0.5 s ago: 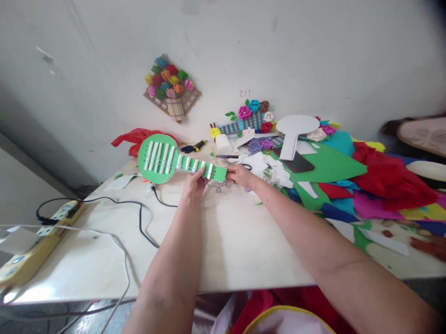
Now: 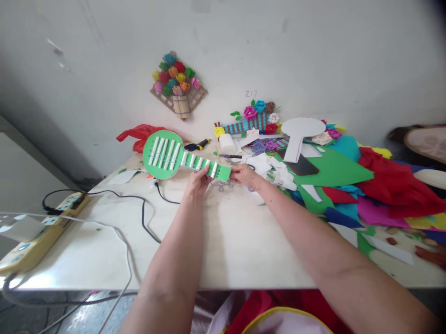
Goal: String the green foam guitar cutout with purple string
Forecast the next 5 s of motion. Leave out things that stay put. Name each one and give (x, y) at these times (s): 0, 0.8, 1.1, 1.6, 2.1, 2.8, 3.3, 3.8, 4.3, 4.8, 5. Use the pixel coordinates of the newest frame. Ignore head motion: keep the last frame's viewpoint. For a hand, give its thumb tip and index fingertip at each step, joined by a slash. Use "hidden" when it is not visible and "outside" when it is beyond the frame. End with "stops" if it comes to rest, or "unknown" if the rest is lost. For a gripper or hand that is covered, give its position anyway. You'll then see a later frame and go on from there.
green foam guitar cutout: (179, 158) (182, 157) (184, 157) (187, 159) (189, 159) (187, 157) (177, 157) (175, 157) (162, 162) (159, 167) (159, 165)
purple string: (223, 186) (224, 187) (224, 187) (223, 188) (223, 189) (222, 189) (224, 189) (247, 182) (250, 181) (240, 178) (240, 178)
left hand: (209, 166)/(207, 165) (210, 167)/(209, 165) (210, 167)/(209, 165) (211, 168)/(210, 167) (211, 168)/(211, 166) (209, 167)/(208, 162) (212, 170)/(209, 161) (216, 174)/(214, 167) (215, 180)/(212, 174) (216, 185)/(212, 181) (215, 185)/(212, 181)
right hand: (226, 176)/(224, 178) (225, 175)/(223, 178) (224, 175)/(223, 178) (224, 176)/(222, 178) (224, 177)/(222, 178) (223, 178)/(223, 180) (227, 177)/(225, 178) (234, 175)/(230, 176) (236, 179)/(230, 178) (241, 177)/(238, 177) (242, 178)/(239, 180)

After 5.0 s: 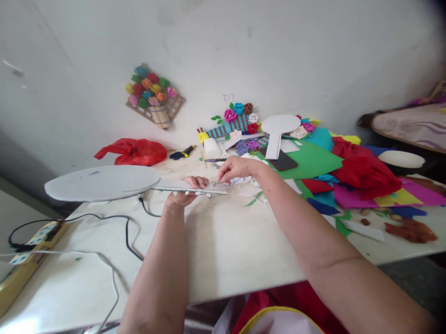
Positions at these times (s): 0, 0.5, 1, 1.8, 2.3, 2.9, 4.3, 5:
green foam guitar cutout: (134, 183) (136, 182) (139, 175) (172, 169) (170, 171) (170, 171) (165, 168) (165, 164)
purple string: (222, 183) (219, 186) (217, 192) (206, 196) (212, 193) (211, 192) (207, 181) (211, 171)
left hand: (195, 195)/(194, 190) (196, 194)/(194, 191) (200, 193)/(198, 186) (200, 186)/(199, 182) (199, 182)/(198, 175) (200, 180)/(199, 174) (202, 176)/(200, 174) (208, 179)/(206, 179)
right hand: (223, 183)/(221, 185) (222, 185)/(219, 188) (222, 185)/(218, 188) (218, 186)/(215, 187) (205, 178)/(202, 172) (204, 181)/(204, 179) (202, 149)/(202, 149) (213, 137)/(207, 140)

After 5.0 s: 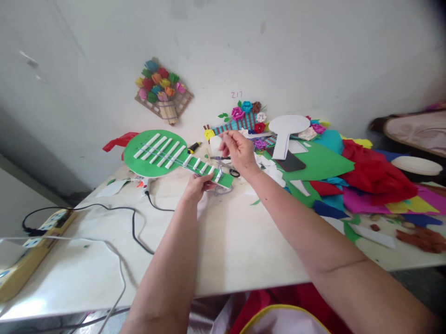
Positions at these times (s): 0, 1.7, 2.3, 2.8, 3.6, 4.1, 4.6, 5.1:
green foam guitar cutout: (175, 158) (187, 165) (189, 173) (189, 173) (189, 173) (192, 176) (192, 176) (201, 172)
purple string: (220, 167) (228, 171) (225, 170) (235, 166) (220, 170) (217, 179) (217, 180) (233, 186)
left hand: (214, 175)/(212, 175) (209, 178)/(210, 181) (209, 173)/(197, 180) (248, 183)/(241, 181) (202, 168)/(204, 171) (179, 179)/(178, 178) (190, 179)/(182, 177) (198, 177)/(197, 176)
right hand: (225, 132)/(218, 136) (234, 148)/(233, 157) (235, 144)/(233, 152) (238, 142)/(234, 149) (238, 143)/(233, 151) (229, 187)/(227, 184) (231, 186)/(227, 187) (225, 180)/(226, 177)

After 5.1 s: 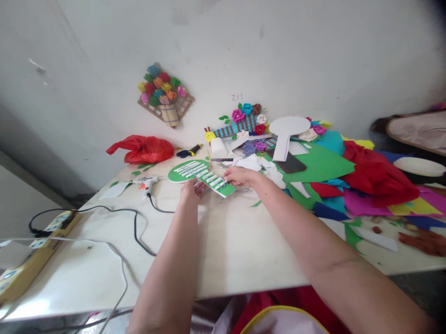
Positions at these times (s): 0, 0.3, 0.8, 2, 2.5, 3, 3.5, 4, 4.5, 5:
green foam guitar cutout: (201, 174) (201, 173) (193, 169) (219, 171) (225, 173) (232, 176) (232, 173) (228, 150) (209, 150) (197, 161)
purple string: (233, 188) (237, 189) (225, 174) (229, 180) (238, 180) (245, 184) (245, 199) (216, 176) (214, 175) (217, 179)
left hand: (198, 180)/(197, 178) (205, 179)/(206, 177) (207, 181)/(203, 175) (213, 189)/(217, 182) (210, 192)/(220, 183) (213, 196)/(225, 186) (209, 184)/(213, 175) (175, 172)/(173, 171) (207, 174)/(204, 171) (208, 174)/(201, 171)
right hand: (225, 182)/(226, 179) (223, 181)/(224, 179) (226, 161)/(229, 161) (237, 154)/(236, 153) (245, 156)/(245, 157) (256, 150)/(256, 149) (261, 150)/(266, 151) (266, 146)/(267, 147) (245, 154)/(244, 154) (233, 162)/(232, 163)

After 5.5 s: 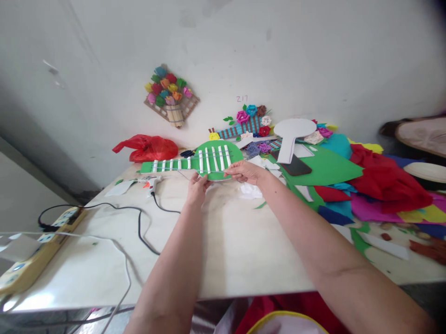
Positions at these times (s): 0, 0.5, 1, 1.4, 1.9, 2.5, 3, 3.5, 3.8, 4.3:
green foam guitar cutout: (199, 161) (210, 165) (211, 166) (203, 164) (200, 161) (200, 157) (195, 157) (191, 157) stops
purple string: (217, 182) (221, 160) (221, 163) (215, 163) (211, 159) (207, 160) (203, 162) stops
left hand: (210, 175)/(205, 171) (210, 177)/(208, 171) (206, 176)/(204, 171) (202, 176)/(200, 171) (196, 175)/(194, 171) (207, 171)/(206, 166) (210, 173)/(201, 167) (210, 173)/(203, 168) (208, 174)/(200, 169) (209, 174)/(199, 170)
right hand: (225, 172)/(226, 176) (238, 159)/(243, 162) (236, 166)/(242, 169) (234, 169)/(239, 170) (239, 154)/(242, 159) (228, 164)/(233, 168) (222, 166)/(229, 172) (220, 167)/(226, 173) (219, 166)/(226, 174) (227, 160)/(224, 171)

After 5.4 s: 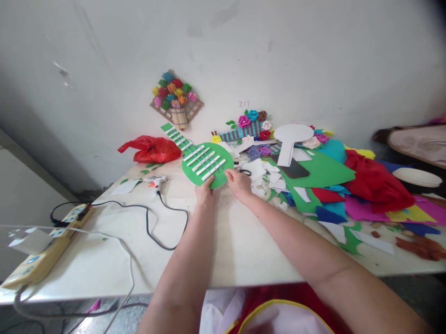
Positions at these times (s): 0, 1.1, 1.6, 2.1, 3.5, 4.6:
green foam guitar cutout: (198, 157) (198, 155) (200, 155) (202, 150) (207, 152) (203, 155)
purple string: (208, 164) (213, 166) (212, 166) (213, 165) (215, 166) (216, 172)
right hand: (226, 173)/(225, 174) (227, 175)/(226, 179) (223, 178)/(222, 178) (224, 179)/(223, 180) (223, 180)/(223, 182) (223, 162)/(226, 181)

